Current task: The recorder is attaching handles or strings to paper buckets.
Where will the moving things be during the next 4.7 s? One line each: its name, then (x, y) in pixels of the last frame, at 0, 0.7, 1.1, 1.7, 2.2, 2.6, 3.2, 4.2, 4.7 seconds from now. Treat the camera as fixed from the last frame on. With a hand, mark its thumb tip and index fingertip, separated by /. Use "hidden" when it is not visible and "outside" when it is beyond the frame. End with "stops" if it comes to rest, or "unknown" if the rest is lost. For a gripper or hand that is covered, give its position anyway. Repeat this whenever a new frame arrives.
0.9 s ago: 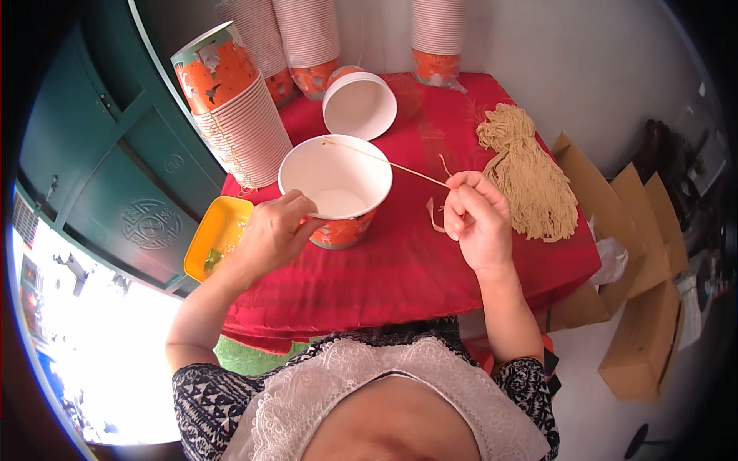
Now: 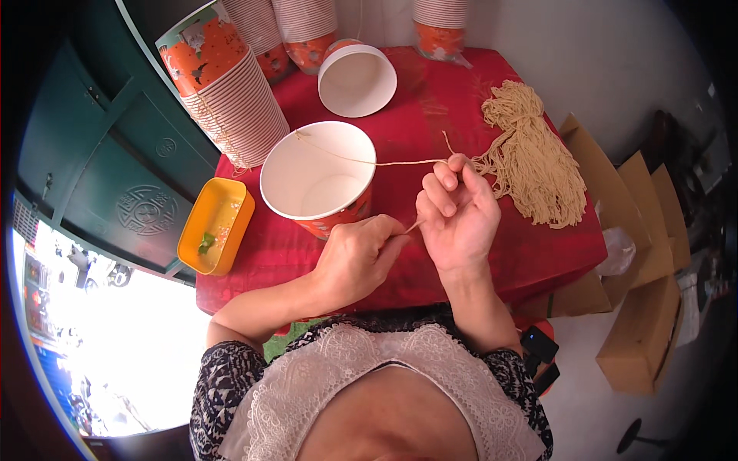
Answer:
orange patterned paper bucket: (321, 180) (321, 180) (321, 180) (321, 180) (321, 180) (321, 180) (316, 172) (333, 144) (329, 148)
single tan string: (413, 163) (379, 167) (379, 164) (378, 162) (379, 161) (380, 162) (381, 169) (347, 170) (342, 178)
left hand: (404, 246)/(397, 236) (370, 250)/(359, 247) (323, 187)/(318, 187) (319, 182)/(310, 185) (318, 181)/(311, 182) (342, 199)/(351, 199) (341, 216)/(335, 220) (356, 194)/(353, 197) (361, 184)/(361, 189)
right hand: (468, 165)/(457, 165) (385, 246)/(386, 238) (375, 233)/(383, 237) (368, 227)/(372, 234) (364, 223)/(368, 230) (357, 218)/(363, 227) (380, 215)/(374, 202) (388, 183)/(386, 183) (386, 184)/(380, 182)

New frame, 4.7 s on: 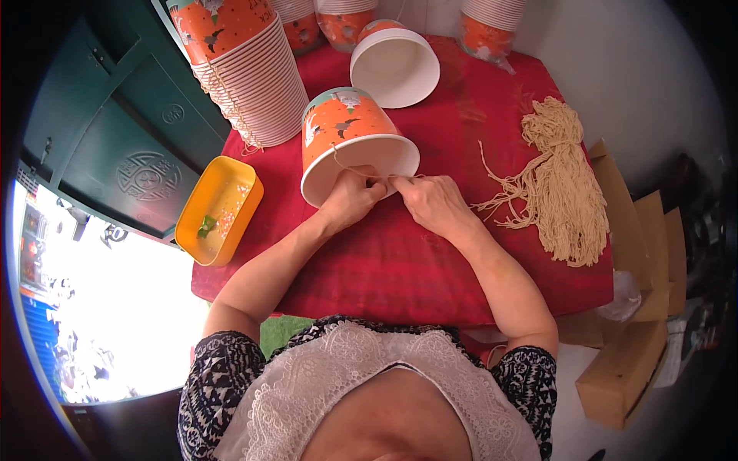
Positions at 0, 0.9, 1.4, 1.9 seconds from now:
single tan string: (363, 175) (337, 235) (347, 239) (356, 231)
right hand: (410, 190)/(405, 186) (365, 247)/(355, 242) (397, 192)/(395, 177) (401, 183)/(401, 183)

